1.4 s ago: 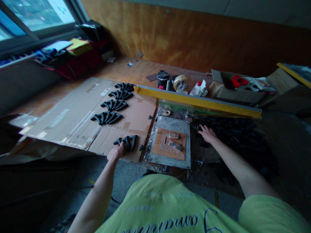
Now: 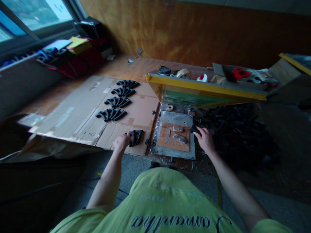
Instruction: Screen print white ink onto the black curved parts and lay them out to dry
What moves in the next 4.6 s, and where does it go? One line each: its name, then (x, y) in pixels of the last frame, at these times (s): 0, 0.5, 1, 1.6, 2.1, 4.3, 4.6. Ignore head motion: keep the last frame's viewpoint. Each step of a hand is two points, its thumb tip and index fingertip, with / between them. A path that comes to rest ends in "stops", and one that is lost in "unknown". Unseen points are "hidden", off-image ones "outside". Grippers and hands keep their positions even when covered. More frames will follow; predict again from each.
screen printing frame with green mesh: (194, 94) (193, 95) (175, 132) (174, 132) hidden (186, 120) (182, 124)
small ink squeegee: hidden hidden (178, 118) (179, 133) (177, 117) (181, 103) (177, 118)
black curved part: (195, 130) (174, 133) hidden hidden hidden (121, 139) (121, 139)
left hand: (131, 131)/(128, 138) (150, 89)/(159, 94) (157, 130)/(153, 125) (157, 131)/(155, 127) unknown
right hand: (195, 132)/(195, 128) (177, 134)/(172, 131) (184, 120)/(186, 111) (180, 136)/(177, 137) (178, 119)/(178, 111) (199, 123)/(196, 121) (180, 120)/(183, 112)

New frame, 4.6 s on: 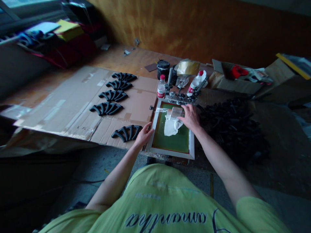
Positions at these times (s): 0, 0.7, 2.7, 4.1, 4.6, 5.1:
screen printing frame with green mesh: (179, 121) (172, 128) (202, 90) (202, 90) (195, 90) (174, 128)
small ink squeegee: (177, 113) (174, 131) hidden hidden hidden (177, 114)
nested bunch of black curved parts: (135, 132) (135, 132) (135, 132) (107, 123) stops
black curved part: (124, 133) (124, 133) (124, 133) (95, 121) (96, 124) (96, 124)
black curved part: (118, 135) (118, 135) (118, 135) (88, 122) (90, 125) (90, 125)
right hand: (179, 116)/(181, 108) (177, 132)/(174, 133) (214, 139)/(208, 137) (175, 129)/(171, 127) (166, 139)/(164, 130) (183, 115)/(186, 107)

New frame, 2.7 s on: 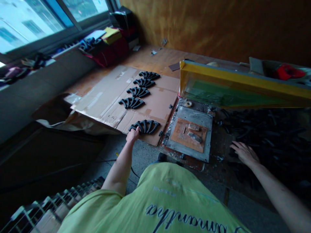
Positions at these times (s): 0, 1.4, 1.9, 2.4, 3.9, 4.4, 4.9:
screen printing frame with green mesh: (233, 91) (233, 91) (226, 91) (192, 130) (224, 90) (219, 89) (219, 89)
nested bunch of black curved parts: (151, 127) (130, 116) stops
black curved part: (142, 126) (122, 112) (122, 115) stops
black curved part: (138, 127) (117, 113) (118, 115) stops
black curved part: hidden (191, 131) (188, 132) hidden (191, 131) (175, 127) (163, 126)
right hand: (238, 151)/(230, 148) (193, 131)/(189, 128) (182, 140)/(181, 130) (205, 118)/(209, 109) (200, 129)/(204, 130) (195, 133)/(194, 132) (238, 136)/(238, 131)

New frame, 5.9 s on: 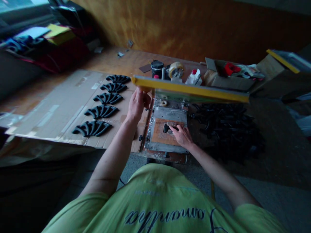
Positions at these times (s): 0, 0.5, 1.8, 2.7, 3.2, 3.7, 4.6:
screen printing frame with green mesh: (181, 95) (168, 127) (179, 108) (187, 88) (187, 88) (174, 123) (169, 127)
small ink squeegee: hidden (170, 114) (174, 92) (174, 92) (174, 92) (174, 92) (169, 126)
black curved part: (169, 129) hidden (171, 129) (154, 129) (123, 129) stops
left hand: (139, 84)/(150, 90) (151, 130)/(148, 124) (142, 95)/(149, 98) unknown
right hand: (175, 132)/(171, 126) (172, 117)/(171, 110) (188, 115)/(188, 117) (205, 130)/(200, 130) (170, 130)/(167, 128) unknown

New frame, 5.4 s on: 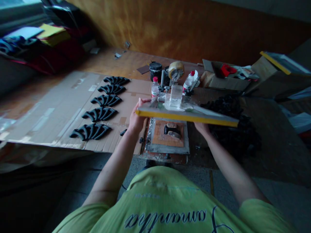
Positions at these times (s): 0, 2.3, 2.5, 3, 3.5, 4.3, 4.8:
screen printing frame with green mesh: (179, 110) (169, 128) (169, 128) (169, 128) (173, 126) (188, 89) (188, 89)
small ink squeegee: (176, 95) (176, 95) (171, 121) (171, 130) (174, 108) hidden hidden
black curved part: hidden hidden hidden hidden hidden (155, 134) (133, 135)
left hand: (141, 99)/(150, 102) (151, 130)/(147, 124) (151, 130)/(149, 126) (151, 130)/(149, 127) (148, 119)/(150, 119) (157, 130)/(161, 135) unknown
right hand: (190, 116)/(190, 116) (178, 116)/(180, 107) (171, 125)/(170, 125) (174, 131)/(170, 132) (188, 102)/(190, 95) (165, 133)/(166, 135) (196, 121)/(197, 119)

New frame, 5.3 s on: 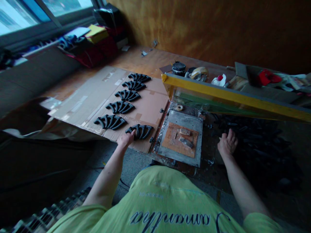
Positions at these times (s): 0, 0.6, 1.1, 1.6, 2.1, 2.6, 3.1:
screen printing frame with green mesh: (216, 100) (215, 102) (181, 135) (181, 135) (181, 135) (203, 111) (209, 96)
small ink squeegee: hidden hidden (189, 123) (186, 142) (185, 132) (201, 95) hidden
black curved part: (227, 133) (181, 136) hidden hidden hidden (184, 136) (172, 136)
left hand: (134, 131)/(130, 136) (162, 82)/(172, 92) (163, 133)/(160, 126) (163, 134)/(163, 130) (163, 133)/(162, 129) (163, 98)/(170, 99) (177, 140)/(178, 144)
right hand: (222, 138)/(222, 135) (186, 140)/(180, 135) (194, 122)/(198, 113) (187, 143)/(185, 144) (184, 135)/(183, 129) (200, 130)/(201, 132) (176, 139)/(178, 141)

